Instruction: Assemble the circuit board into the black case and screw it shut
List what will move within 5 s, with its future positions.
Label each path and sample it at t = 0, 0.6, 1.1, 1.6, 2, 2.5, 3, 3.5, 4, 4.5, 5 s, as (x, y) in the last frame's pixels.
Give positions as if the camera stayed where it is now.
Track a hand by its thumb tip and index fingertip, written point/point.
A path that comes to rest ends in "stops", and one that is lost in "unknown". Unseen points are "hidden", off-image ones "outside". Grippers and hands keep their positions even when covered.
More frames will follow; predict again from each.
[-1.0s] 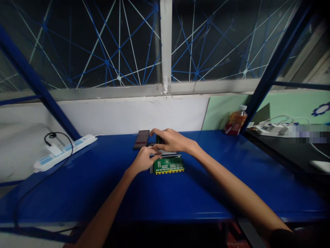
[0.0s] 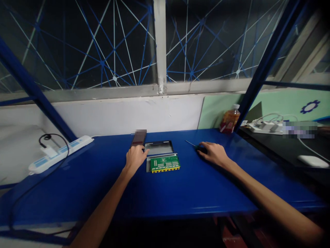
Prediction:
green circuit board on black base plate: (164, 163) (164, 163) (164, 163) (164, 163) (171, 166) (172, 163) (170, 151) (174, 134) (171, 138) (174, 135) (175, 133)
black metal case cover: (159, 147) (159, 147) (159, 147) (159, 147) (159, 147) (159, 147) (159, 147) (159, 147) (167, 148) (162, 146) (169, 156)
left hand: (148, 150)/(146, 151) (154, 150)/(153, 154) (156, 153)/(153, 153) (158, 155)/(155, 153) (160, 160)/(157, 163) (158, 153)/(158, 159) (155, 146)/(155, 141) (161, 150)/(161, 147) (154, 147)/(151, 143) (148, 147)/(148, 142) (152, 157)/(154, 149)
right hand: (200, 150)/(200, 146) (198, 151)/(200, 149) (197, 144)/(197, 142) (179, 147)/(181, 148) (178, 162)/(179, 158) (178, 154)/(184, 159) (181, 148)/(180, 149) (185, 138)/(184, 135) (183, 139)/(182, 136) (186, 137)/(184, 134) (188, 136)/(187, 132)

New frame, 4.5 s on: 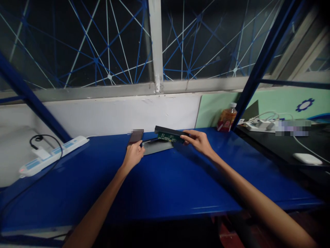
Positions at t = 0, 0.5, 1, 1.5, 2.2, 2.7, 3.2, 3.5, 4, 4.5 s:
green circuit board on black base plate: (171, 135) (171, 133) (168, 139) (169, 148) (170, 153) (170, 158) stops
black metal case cover: (157, 146) (164, 156) (169, 153) (169, 155) (171, 147) (170, 148) stops
left hand: (144, 147)/(144, 142) (148, 157)/(151, 149) (156, 150)/(154, 148) (156, 153)/(156, 144) (160, 164)/(160, 148) (162, 171)/(162, 153) (159, 169)/(157, 153) (158, 168)/(157, 154) (157, 167)/(156, 153) (156, 165)/(155, 152)
right hand: (182, 137)/(181, 134) (184, 135)/(183, 132) (182, 139)/(180, 136) (184, 150)/(180, 145) (184, 160)/(182, 151) (183, 163)/(180, 154) (184, 166)/(180, 150) (187, 165)/(181, 150) (186, 164)/(181, 150) (186, 162)/(180, 149)

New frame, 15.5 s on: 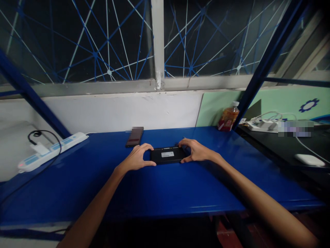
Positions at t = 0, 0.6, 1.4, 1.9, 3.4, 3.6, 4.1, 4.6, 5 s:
black metal case cover: (167, 147) (166, 148) (166, 148) (166, 148) (167, 148) (167, 148) (167, 149) (162, 152) (166, 157)
left hand: (156, 164)/(155, 151) (156, 165)/(156, 151) (156, 165)/(155, 151) (155, 167)/(155, 153) (156, 165)/(155, 152) (155, 166)/(155, 152) (155, 164)/(155, 149) (149, 165)/(153, 147) (171, 167)/(173, 146)
right hand: (182, 163)/(179, 149) (182, 164)/(179, 149) (183, 164)/(180, 150) (184, 166)/(181, 151) (182, 164)/(180, 151) (183, 165)/(180, 151) (182, 162)/(178, 147) (178, 162)/(172, 145) (198, 150)/(204, 147)

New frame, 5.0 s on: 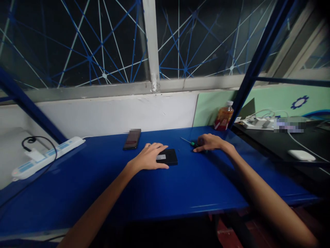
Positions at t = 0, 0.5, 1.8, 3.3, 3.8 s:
green and black screwdriver: (194, 144) (189, 132) (184, 139) (184, 140) (182, 141)
left hand: (168, 169)/(169, 147) (166, 165)/(167, 148) (167, 151)/(166, 150) (163, 149)/(165, 150) (164, 151)/(165, 151)
right hand: (194, 150)/(200, 147) (191, 133)/(191, 131) (186, 136)/(187, 137) (184, 138)/(186, 139) (184, 139)/(185, 137)

